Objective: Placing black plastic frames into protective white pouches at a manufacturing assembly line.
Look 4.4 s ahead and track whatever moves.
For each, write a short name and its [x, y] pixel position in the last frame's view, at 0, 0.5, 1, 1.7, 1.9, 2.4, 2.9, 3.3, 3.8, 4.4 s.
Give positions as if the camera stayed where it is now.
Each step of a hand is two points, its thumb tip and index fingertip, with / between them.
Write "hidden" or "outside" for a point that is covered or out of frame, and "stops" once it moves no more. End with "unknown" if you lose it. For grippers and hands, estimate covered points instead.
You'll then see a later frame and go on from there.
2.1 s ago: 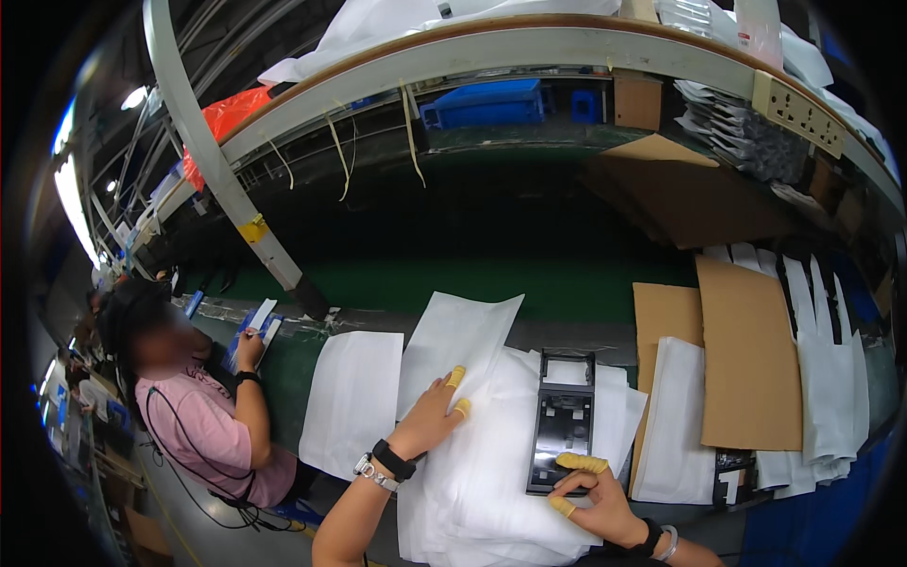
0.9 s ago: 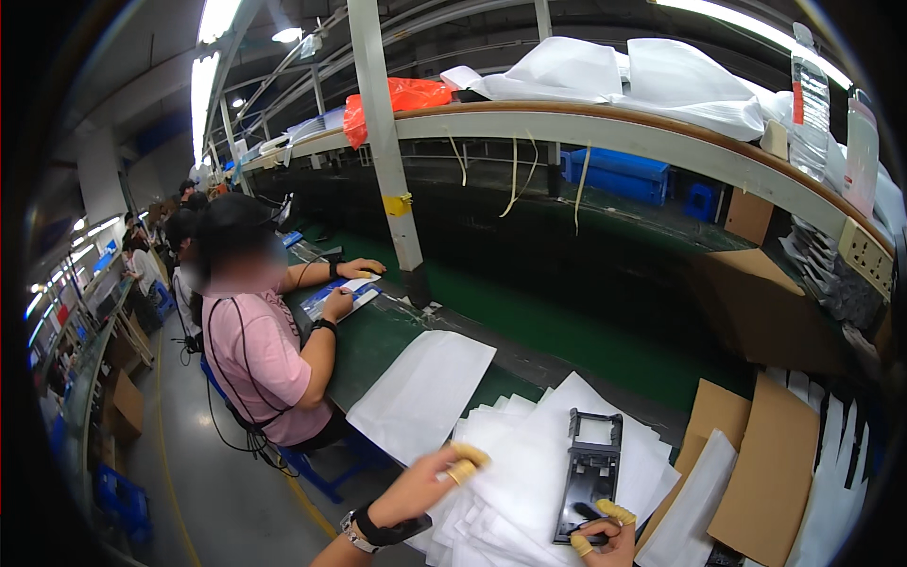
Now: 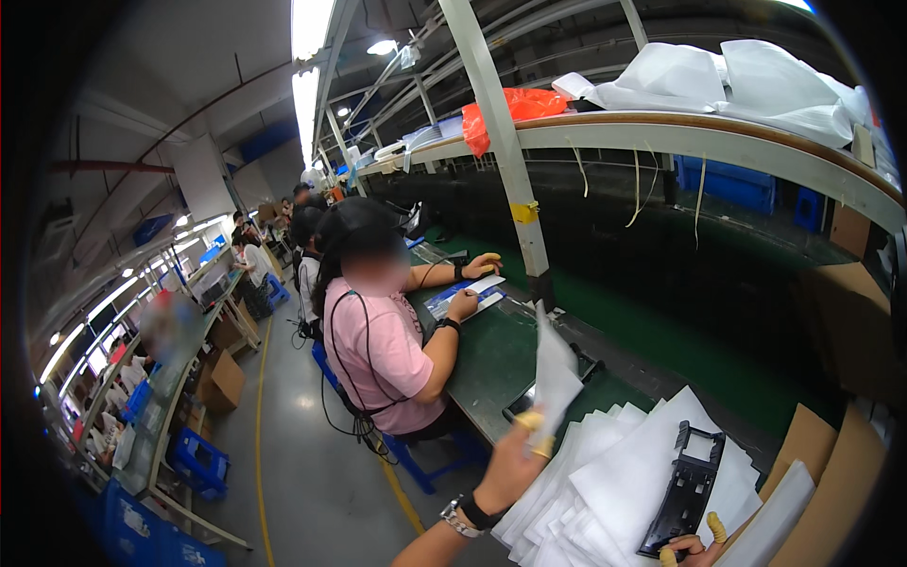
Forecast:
black plastic frame: [683, 490] [743, 477] [733, 469] [752, 380] [726, 274] [651, 241] [611, 291] [598, 331] [596, 336] [594, 347]
wide white foam pouch: [556, 371] [628, 449] [649, 481] stops
left hand: [546, 443]/[549, 423] [600, 526]/[616, 512] outside/[632, 547] outside/[641, 556] outside/[650, 558] outside/[660, 566] [565, 409]/[496, 333] [572, 388]/[527, 335] [568, 392]/[531, 351] [561, 391]/[523, 356]
right hand: [664, 548]/[711, 513] [736, 537]/[786, 503] [725, 528]/[798, 472] [757, 405]/[830, 347] [771, 293]/[801, 238] [688, 277]/[750, 230] [637, 306]/[701, 239] [610, 359]/[713, 264] [611, 363]/[717, 275] [647, 351]/[714, 248]

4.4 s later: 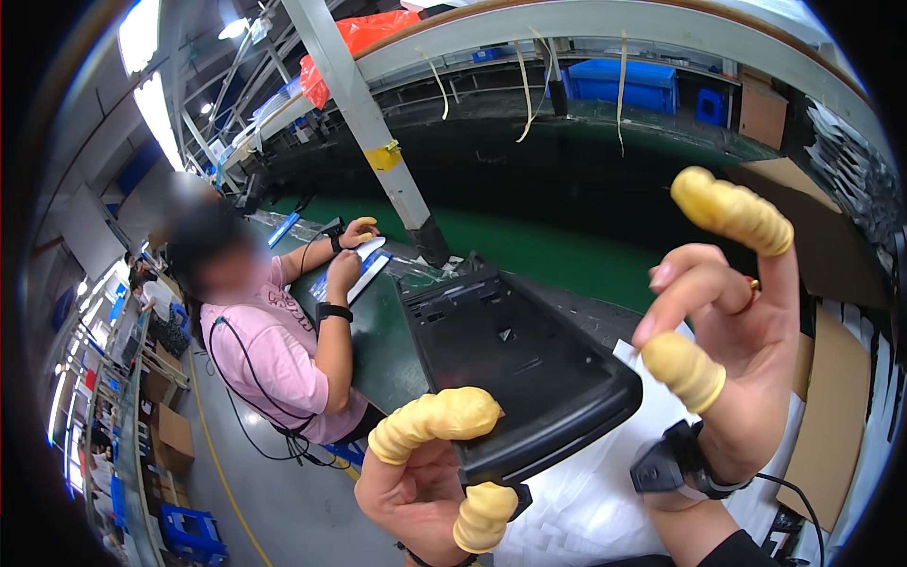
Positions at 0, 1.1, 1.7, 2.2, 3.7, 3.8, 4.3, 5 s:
black plastic frame: [513, 366] [526, 343] [507, 348] [493, 356] [623, 185] [694, 212] [808, 471] [771, 517]
wide white foam pouch: [595, 496] [595, 496] [595, 496] [595, 496] [595, 496] [595, 496] [595, 496] [743, 453]
left hand: [475, 484]/[404, 395] [564, 453]/[466, 392] [501, 475]/[416, 406] unknown
right hand: [627, 401]/[702, 163] [523, 453]/[522, 308] [577, 505]/[551, 461] [512, 476]/[541, 427] [707, 180]/[706, 104] [827, 248]/[822, 150] [814, 507]/[853, 451] [783, 549]/[812, 501]

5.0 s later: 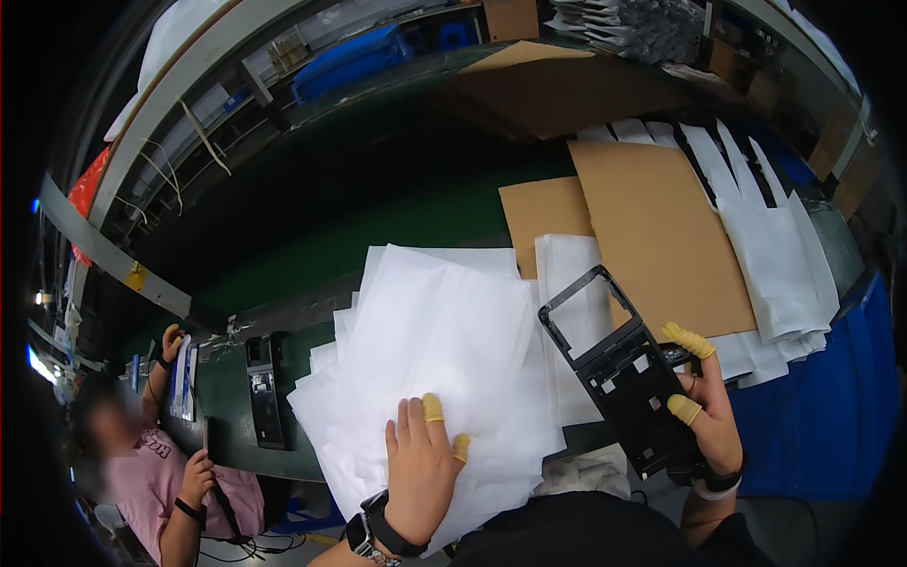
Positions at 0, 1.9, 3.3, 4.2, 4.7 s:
black plastic frame: [624, 376] [494, 404] [486, 363] [431, 377] [413, 378]
wide white foam pouch: [446, 354] [412, 345] [483, 359] [434, 377] [385, 365]
left hand: [472, 445]/[428, 412] [457, 444]/[445, 433] [467, 485]/[453, 477] [411, 427]/[408, 397] [443, 462]/[421, 421]
right hand: [672, 400]/[676, 329] [514, 391]/[494, 346] [490, 394]/[484, 369] [464, 408]/[447, 377] [441, 461]/[426, 398]

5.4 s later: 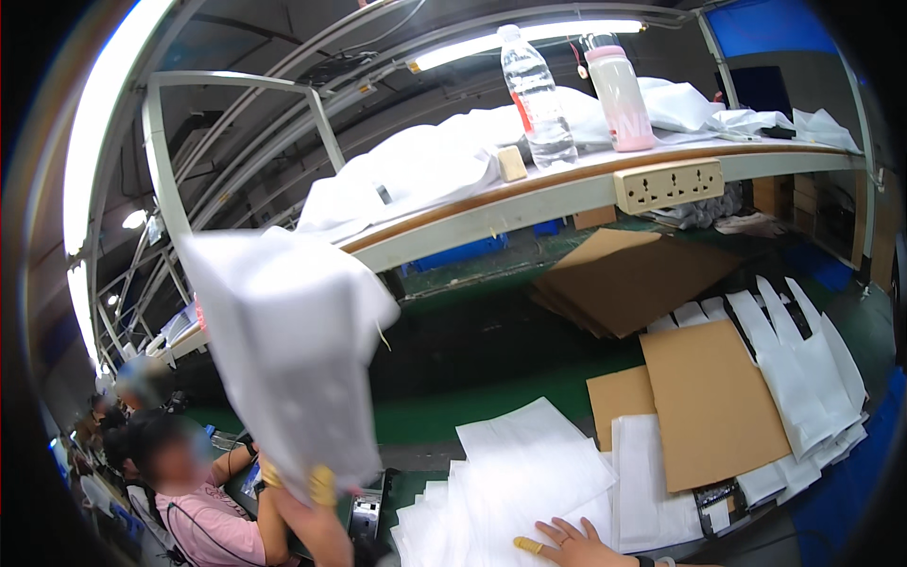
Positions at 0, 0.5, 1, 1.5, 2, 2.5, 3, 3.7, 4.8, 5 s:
wide white foam pouch: [291, 354] [324, 190] [340, 201] [352, 201] [351, 202] [306, 217] stops
black plastic frame: hidden hidden hidden hidden hidden hidden hidden [686, 366] [420, 509] [431, 491]
narrow white foam sleeve: hidden hidden hidden hidden hidden hidden [751, 345] [675, 373] [425, 509] [460, 504]
left hand: [318, 468]/[276, 442] [314, 200]/[307, 199] [333, 205]/[340, 186] [345, 191]/[339, 177] [357, 213]/[350, 216] [617, 435]/[633, 410] [743, 354]/[727, 352] [653, 395]/[639, 377] [419, 547]/[406, 530] [452, 554]/[433, 537]
right hand: outside/[523, 541] outside/[518, 538] outside/[519, 541] outside/[523, 543] outside/[521, 545] outside/[516, 546] outside/[496, 545] [540, 564]/[520, 542] outside outside/[516, 553]

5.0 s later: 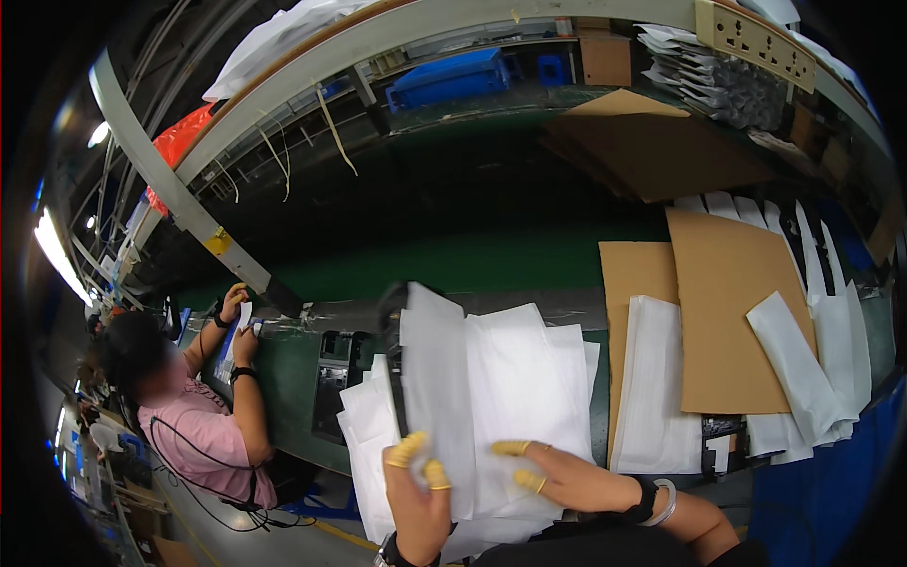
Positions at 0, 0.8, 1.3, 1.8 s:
black plastic frame: [404, 371] [464, 390] [468, 389] [359, 391]
narrow white foam sleeve: [439, 390] [543, 406] [544, 399] [550, 397]
left hand: [427, 459]/[405, 433] [457, 455]/[432, 418] [501, 457]/[455, 416] [327, 510]/[400, 418]
right hand: [513, 487]/[502, 454] [566, 448]/[559, 399] [535, 466]/[553, 415] [553, 469]/[579, 390]

